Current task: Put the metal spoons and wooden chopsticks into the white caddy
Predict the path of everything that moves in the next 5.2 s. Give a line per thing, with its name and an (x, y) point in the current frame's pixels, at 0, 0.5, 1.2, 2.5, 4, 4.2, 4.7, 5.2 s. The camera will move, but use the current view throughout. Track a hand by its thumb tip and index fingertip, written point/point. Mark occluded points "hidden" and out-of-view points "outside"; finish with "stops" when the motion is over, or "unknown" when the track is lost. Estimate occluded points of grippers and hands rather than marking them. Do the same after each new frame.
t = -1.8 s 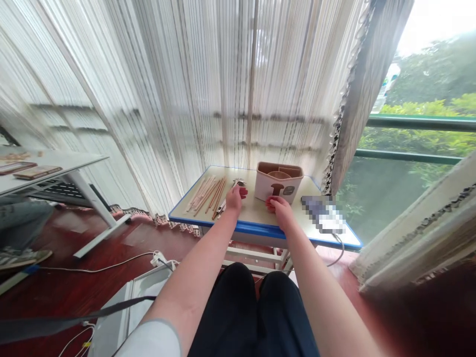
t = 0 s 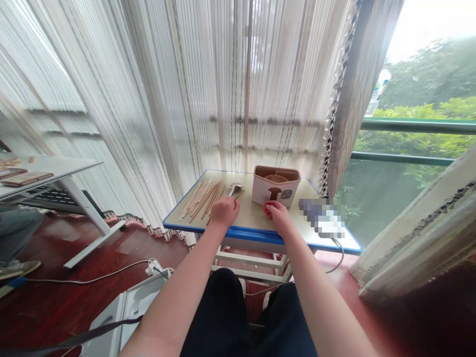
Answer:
metal slotted spoon: (233, 190) (232, 193) (230, 194) (229, 180) (248, 144) (282, 133) (302, 144) (307, 153)
left hand: (235, 202)/(235, 204) (230, 202)/(228, 203) (225, 202)/(227, 203) (221, 198)/(219, 196) (250, 165)/(247, 161) (280, 153)/(278, 156) (300, 157)/(298, 164) (303, 171)/(301, 173)
right hand: (268, 206)/(265, 204) (252, 197)/(247, 194) (233, 186)/(235, 184) (232, 177)/(237, 172) (256, 135)/(254, 137) (291, 123)/(289, 123) (314, 126)/(311, 127) (324, 136)/(325, 143)

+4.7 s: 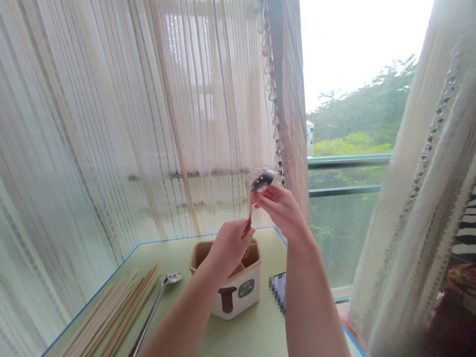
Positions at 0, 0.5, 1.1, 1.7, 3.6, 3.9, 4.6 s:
metal slotted spoon: (251, 203) (262, 210) (259, 221) (260, 221) (260, 220) (241, 219) (220, 225)
left hand: (252, 226)/(252, 235) (262, 241)/(260, 243) (259, 238)/(258, 237) (257, 238)/(260, 237) (258, 235)/(255, 236) (238, 239)/(236, 237) (210, 238)/(209, 232)
right hand: (254, 191)/(253, 190) (274, 197)/(277, 204) (273, 218)/(278, 221) (267, 224)/(271, 220) (267, 218)/(271, 216) (247, 217)/(246, 210) (220, 220)/(220, 215)

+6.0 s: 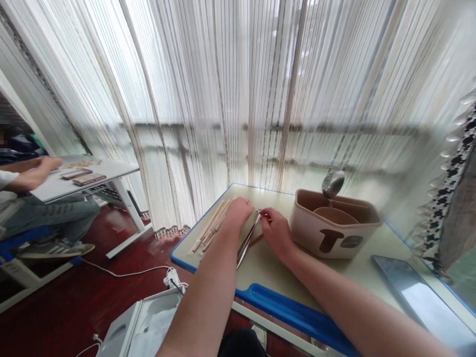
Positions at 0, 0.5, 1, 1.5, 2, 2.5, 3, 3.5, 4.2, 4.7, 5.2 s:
metal slotted spoon: (251, 231) (251, 231) (250, 230) (258, 216) (258, 215) (258, 218) (256, 217) (259, 220) (261, 204) (262, 182) (277, 177)
left hand: (252, 207)/(249, 209) (258, 225)/(253, 226) (257, 227)/(253, 228) (256, 224)/(254, 224) (265, 218)/(261, 218) (263, 216)/(263, 216) (262, 215)/(261, 216) (267, 218)/(265, 218) (258, 207)/(259, 207) (256, 188)/(259, 188) (265, 189)/(265, 184)
right hand: (266, 215)/(260, 211) (266, 212)/(264, 209) (265, 213)/(262, 209) (271, 219)/(269, 204) (271, 214)/(271, 200) (272, 213)/(270, 202) (272, 216)/(270, 205) (271, 218)/(272, 205) (267, 215)/(276, 199) (277, 194)/(282, 186) (279, 185)/(300, 154)

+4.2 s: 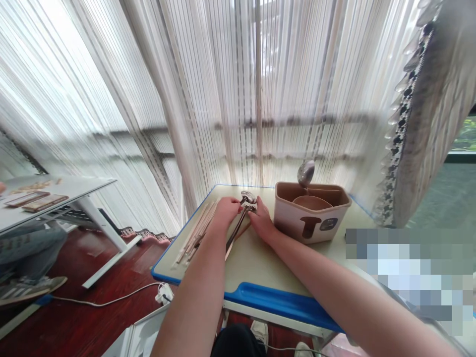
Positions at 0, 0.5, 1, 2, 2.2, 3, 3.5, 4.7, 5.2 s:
metal slotted spoon: (242, 202) (239, 182) (248, 176) (395, 118) (407, 122) (363, 165) (363, 167) (360, 163) (357, 166)
left hand: (241, 205)/(242, 206) (235, 188)/(239, 187) (241, 187)/(242, 183) (348, 182)/(346, 171) (364, 175)/(364, 169) (353, 190)/(349, 195) (352, 189)/(350, 193) (353, 184)/(352, 184) (354, 162)/(337, 159)
right hand: (250, 212)/(257, 196) (255, 191)/(260, 182) (252, 183)/(269, 150) (443, 100)/outside (458, 105)/outside (379, 164)/(381, 140) (383, 163)/(384, 141) (375, 161)/(375, 141) (368, 165)/(365, 151)

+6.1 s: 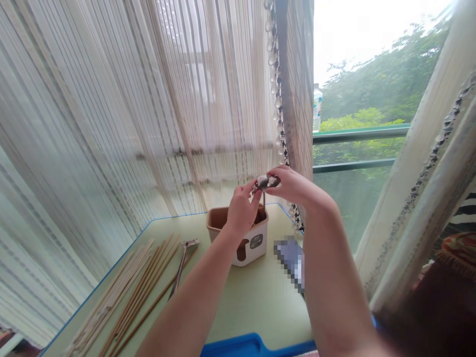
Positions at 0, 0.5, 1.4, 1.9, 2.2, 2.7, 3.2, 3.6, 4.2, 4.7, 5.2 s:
metal slotted spoon: (257, 186) (266, 186) (264, 189) (266, 194) (268, 197) (270, 203) stops
metal slotted spoon: (266, 188) (274, 182) (269, 184) (270, 194) (292, 199) stops
metal slotted spoon: (181, 262) (181, 262) (181, 262) (181, 262) (181, 262) (181, 262) (186, 257) (195, 257) (185, 251) (173, 244) (217, 233)
left hand: (261, 191)/(257, 180) (267, 192)/(262, 183) (263, 200)/(268, 200) (258, 204)/(254, 202) (190, 216)/(190, 212) (179, 282)/(176, 277) (177, 288)/(180, 284) (185, 288)/(189, 286) (175, 283)/(178, 278) (162, 286)/(169, 273) (207, 287)/(208, 267)
right hand: (267, 189)/(266, 178) (272, 191)/(271, 172) (272, 177)/(272, 173) (276, 180)/(277, 177) (236, 189)/(231, 185) (190, 277)/(188, 274) (211, 257)/(210, 260) (207, 257)/(206, 253) (208, 257)/(208, 254) (197, 261)/(196, 255) (224, 235)/(245, 180)

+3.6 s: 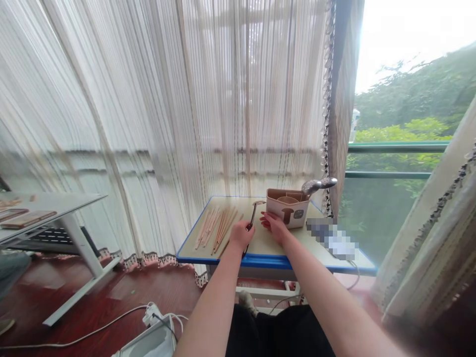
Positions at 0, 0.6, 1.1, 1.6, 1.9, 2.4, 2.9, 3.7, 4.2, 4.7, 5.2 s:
metal slotted spoon: (309, 188) (309, 188) (309, 188) (309, 188) (309, 188) (309, 188) (309, 188) (296, 183) stops
metal slotted spoon: (253, 215) (247, 211) (243, 203) (280, 194) (317, 174) (339, 168) (339, 170) (350, 151) (310, 178) (314, 175) (316, 179)
left hand: (253, 225)/(253, 227) (247, 222)/(247, 221) (246, 218)/(246, 215) (279, 213)/(278, 206) (316, 194)/(315, 189) (318, 187)/(314, 179) (313, 190)/(306, 179) (299, 184)/(299, 186) (294, 185)/(295, 180) (295, 184)/(296, 182) (295, 185)/(298, 184)
right hand: (264, 213)/(262, 213) (265, 213)/(263, 213) (263, 210)/(259, 209) (301, 181)/(304, 165) (344, 161)/(342, 145) (370, 157)/(373, 138) (374, 154)/(378, 139) (384, 136)/(394, 123) (321, 169)/(326, 161) (331, 158)/(338, 152) (322, 169)/(329, 161)

